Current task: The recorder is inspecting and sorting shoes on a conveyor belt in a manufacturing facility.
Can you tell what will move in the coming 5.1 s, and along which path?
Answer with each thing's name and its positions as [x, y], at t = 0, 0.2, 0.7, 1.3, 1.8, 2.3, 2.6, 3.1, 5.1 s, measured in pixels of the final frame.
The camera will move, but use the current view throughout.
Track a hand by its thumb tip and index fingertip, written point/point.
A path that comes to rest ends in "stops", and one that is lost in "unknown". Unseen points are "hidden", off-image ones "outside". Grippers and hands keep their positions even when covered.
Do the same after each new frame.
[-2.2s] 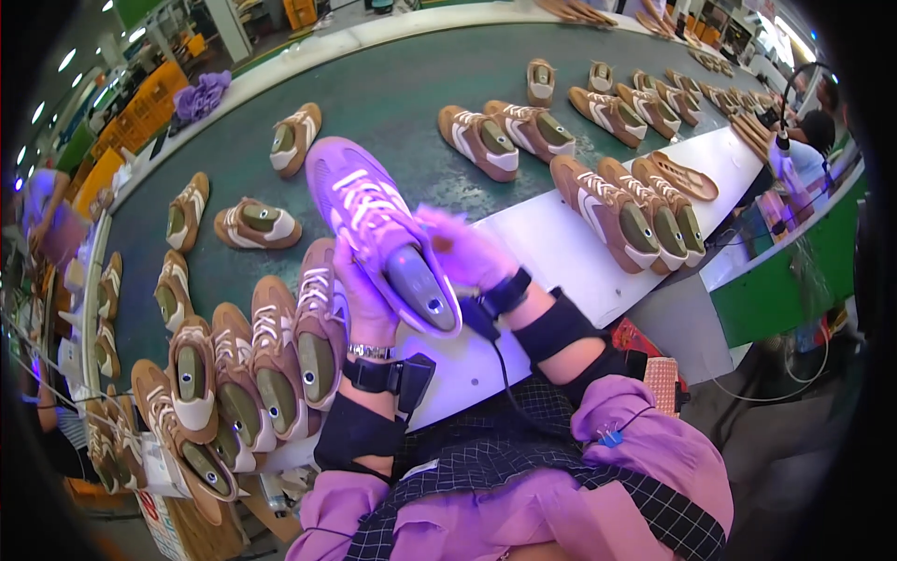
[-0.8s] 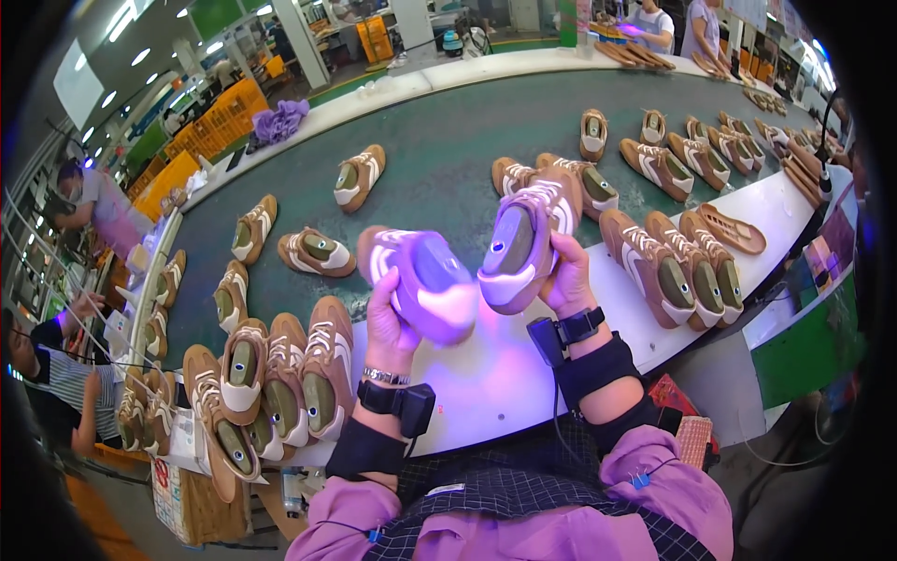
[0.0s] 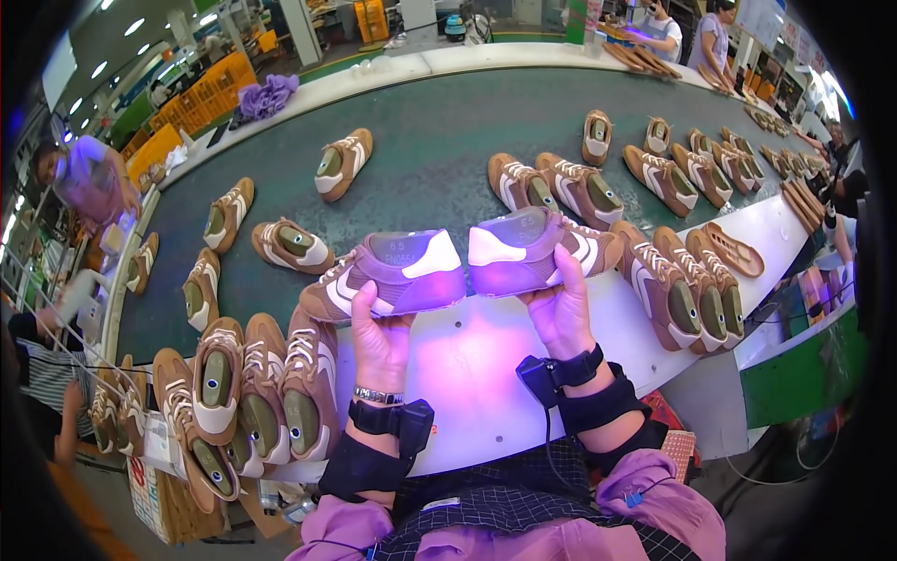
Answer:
tan sneaker with white laces: [540, 252] [539, 255] [538, 256] [537, 257] [525, 279] [521, 275] [521, 270] [519, 271] [517, 276]
tan sneaker with white laces: [385, 278] [387, 277] [384, 278] [381, 279] [384, 334] [366, 398] [350, 397] stops
tan sneaker with white laces: [188, 421] [188, 421] [188, 421] [188, 421] [188, 421] [188, 421] [188, 421] [188, 421] [414, 424]

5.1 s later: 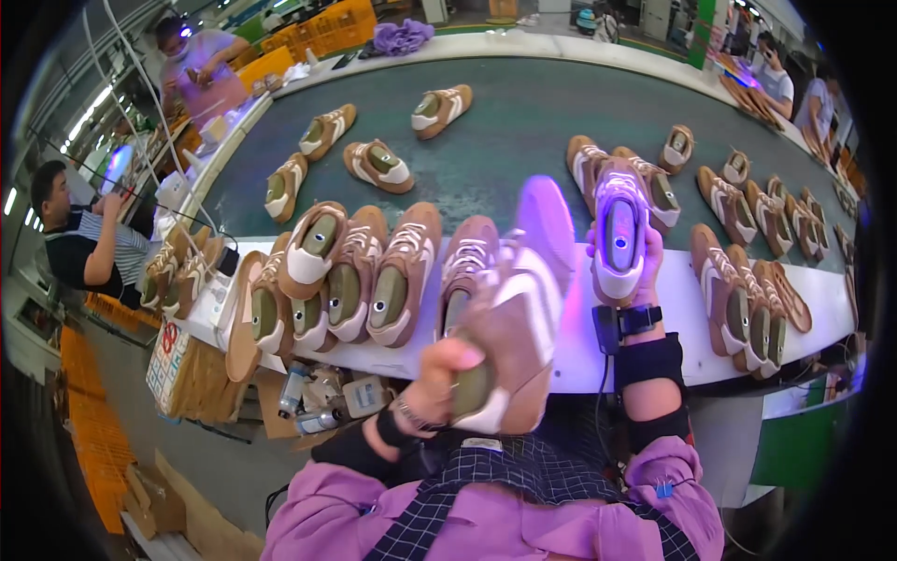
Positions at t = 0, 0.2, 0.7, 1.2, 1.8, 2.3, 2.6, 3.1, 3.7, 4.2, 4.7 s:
tan sneaker with white laces: [618, 231] [634, 233] [628, 236] [627, 241] [643, 226] [645, 212] [643, 216] [639, 217] [643, 220] [627, 225] [615, 235]
tan sneaker with white laces: [516, 309] [508, 301] [588, 186] [577, 225] [546, 205] [514, 195] [515, 198] [513, 200] [507, 200] [531, 208] [406, 132]
left hand: [453, 356]/[492, 305] [489, 309]/[504, 295] [596, 267]/[558, 175] [556, 224]/[563, 204] [527, 200]/[539, 183] [502, 191]/[503, 180] [505, 192]/[503, 181] [505, 193]/[505, 183] [504, 197]/[502, 184] [518, 204]/[535, 197] [377, 142]/[398, 139]
right hand: [648, 223]/[610, 214] [666, 225]/[627, 213] [668, 256]/[624, 223] [658, 238]/[626, 227] [672, 220]/[649, 199] [678, 212]/[653, 196] [677, 215]/[653, 200] [672, 214]/[649, 200] [671, 214]/[651, 201] [662, 216]/[641, 197] [647, 221]/[615, 206]

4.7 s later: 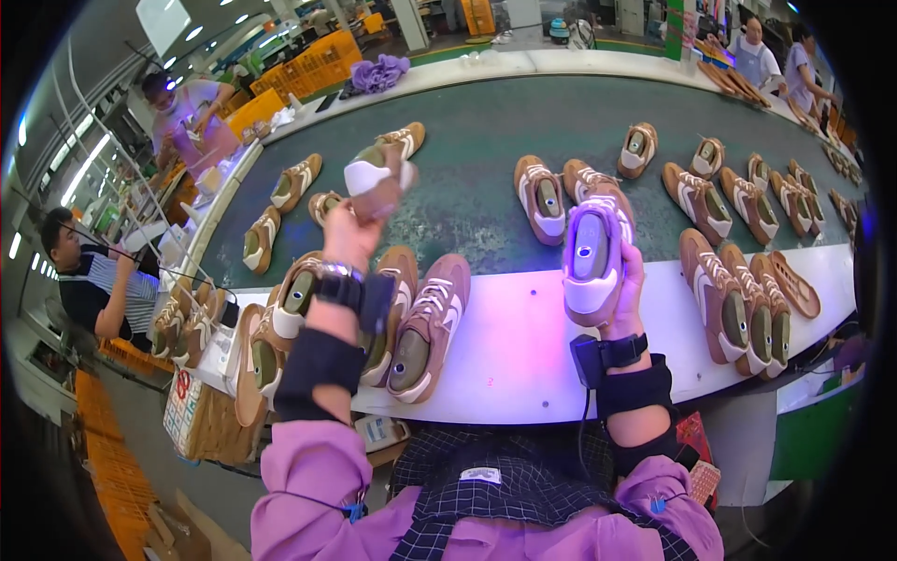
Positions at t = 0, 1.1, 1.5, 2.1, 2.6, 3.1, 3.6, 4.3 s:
tan sneaker with white laces: [596, 255] [426, 126] [415, 132] stops
tan sneaker with white laces: [378, 178] [355, 213] stops
tan sneaker with white laces: [540, 198] [526, 196] [530, 198] [511, 273] [515, 274] [504, 275] stops
left hand: [349, 193]/[370, 187] [492, 282]/[505, 274] [493, 276]/[499, 269] [482, 262]/[517, 255] [488, 264]/[525, 257] [482, 265]/[518, 269] stops
right hand: [625, 239]/[591, 228] [514, 180]/[517, 177] [530, 207]/[541, 207] [559, 270]/[547, 269] [724, 271]/[725, 263] [749, 303]/[748, 296] [775, 327]/[770, 318] [599, 357]/[610, 336]

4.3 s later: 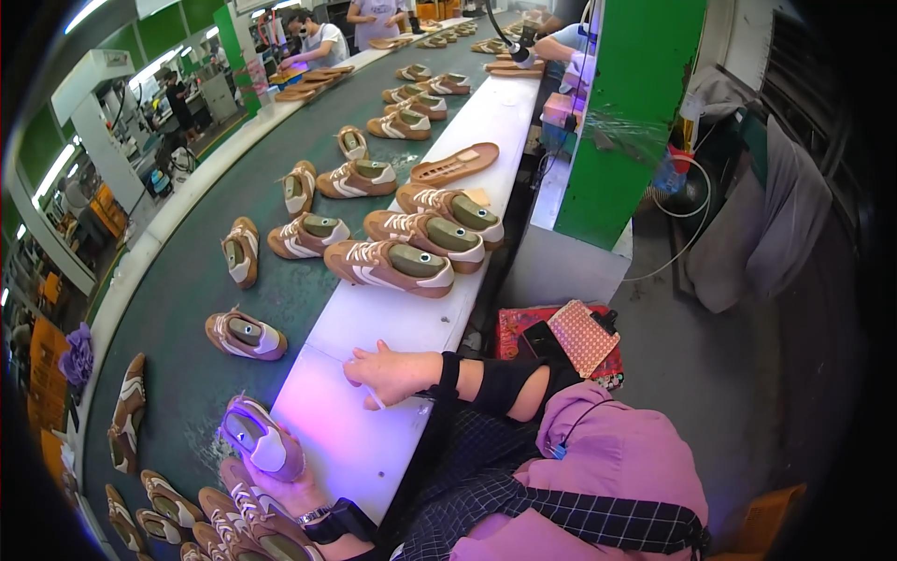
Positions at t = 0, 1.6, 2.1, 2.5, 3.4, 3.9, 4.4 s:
tan sneaker with white laces: [262, 438] [282, 435] [274, 426] [272, 426] [270, 428] [214, 434] [217, 434]
tan sneaker with white laces: [241, 252] [236, 260] [218, 253] [283, 369] [303, 382] [257, 321] [262, 337]
left hand: [240, 448]/[260, 423] [276, 453]/[279, 430] [271, 445]/[275, 421] [250, 447]/[274, 415] [243, 444]/[254, 408] [199, 455]/[200, 429] [203, 458]/[205, 435]
right hand: [372, 405]/[361, 384] [226, 268]/[250, 248] [242, 249]/[232, 252] [331, 373]/[292, 353] [319, 355]/[299, 363] [262, 297]/[255, 288] [268, 313]/[263, 308]

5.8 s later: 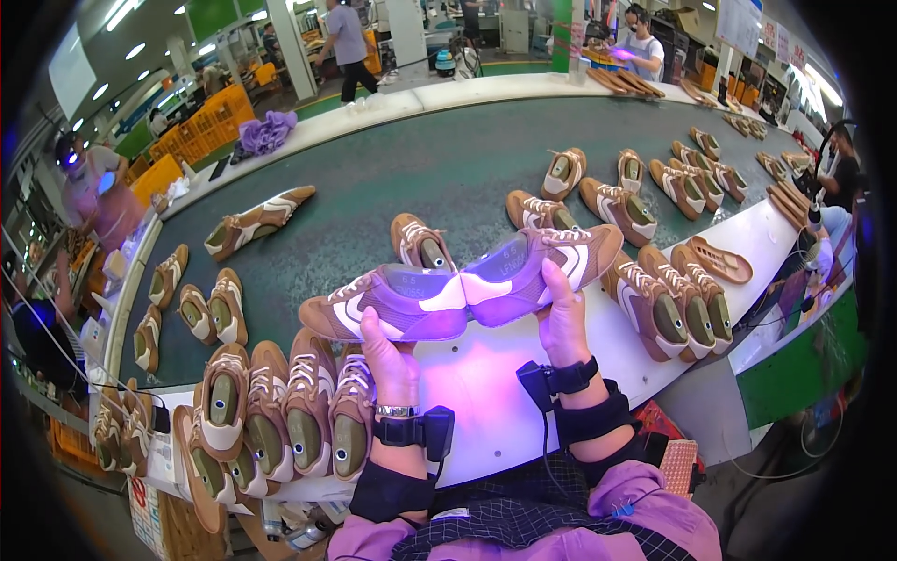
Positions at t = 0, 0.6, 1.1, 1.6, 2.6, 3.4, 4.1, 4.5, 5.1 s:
tan sneaker with white laces: [387, 304] [391, 304] [391, 304] [390, 304] [307, 233] [277, 304] [239, 331] stops
tan sneaker with white laces: [537, 271] [533, 277] [532, 278] [532, 278] [527, 288] [517, 298] [513, 291] [509, 294] [362, 193]
left hand: [367, 308]/[377, 293] [363, 307]/[379, 292] [362, 308]/[377, 291] [361, 309]/[378, 292] [288, 231]/[311, 218] [264, 283]/[272, 277] [533, 312]/[478, 274] [526, 319]/[497, 290] [358, 184]/[361, 181]
right hand: [551, 263]/[544, 252] [549, 266]/[536, 258] [550, 268]/[536, 258] [551, 269]/[538, 257] [548, 270]/[519, 262] [540, 277]/[516, 267] [542, 280]/[515, 275] [541, 287]/[509, 280] [548, 287]/[520, 286]

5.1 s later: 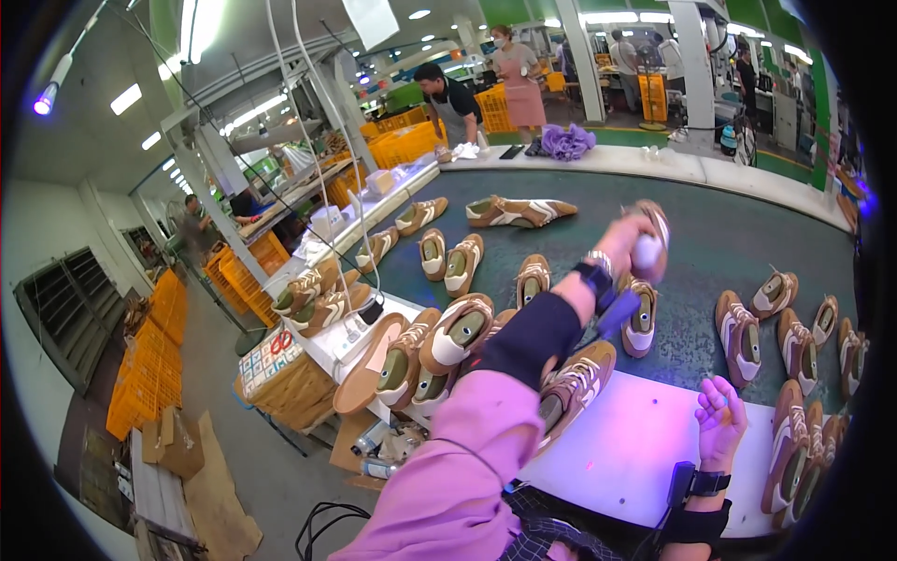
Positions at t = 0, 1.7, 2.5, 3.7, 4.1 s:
tan sneaker with white laces: [648, 238] [603, 225] stops
left hand: [650, 230]/[650, 228] [705, 361]/[708, 355] [675, 375]/[676, 374] stops
right hand: [738, 389]/[720, 378] [737, 387]/[731, 390] [733, 391]/[729, 396] stops

